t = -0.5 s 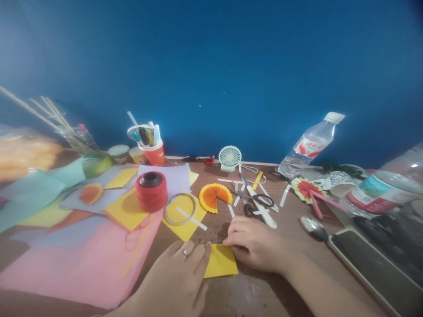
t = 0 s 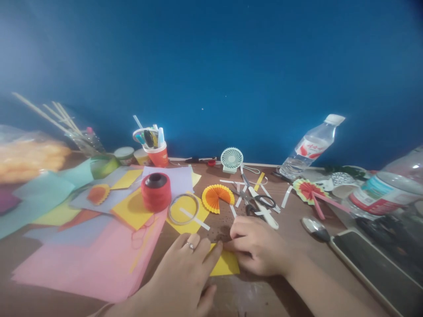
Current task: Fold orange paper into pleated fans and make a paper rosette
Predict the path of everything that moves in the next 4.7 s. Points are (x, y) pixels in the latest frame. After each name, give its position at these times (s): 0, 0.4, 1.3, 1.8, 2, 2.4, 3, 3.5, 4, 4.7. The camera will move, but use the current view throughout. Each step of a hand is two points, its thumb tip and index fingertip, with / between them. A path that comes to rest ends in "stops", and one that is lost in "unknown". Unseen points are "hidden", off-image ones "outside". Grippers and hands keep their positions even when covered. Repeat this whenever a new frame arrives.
yellow paper sheet: (220, 262) (221, 260) (214, 260) (213, 252) (213, 240) (212, 232) (210, 251) (209, 261) (209, 267) (207, 277)
left hand: (213, 282)/(225, 247) (209, 283)/(224, 246) (192, 245)/(194, 254) (194, 238)/(197, 244) (196, 224)/(197, 225) (183, 214)/(192, 215) (200, 235)/(201, 242) (204, 244)/(207, 245) (204, 247)/(206, 254) (204, 251)/(206, 261)
right hand: (237, 249)/(228, 253) (246, 245)/(239, 251) (232, 241)/(231, 245) (235, 237)/(235, 240) (231, 228)/(230, 219) (232, 223)/(230, 216) (230, 237)/(224, 231) (223, 243)/(218, 242) (223, 245)/(218, 246) (214, 253)/(213, 258)

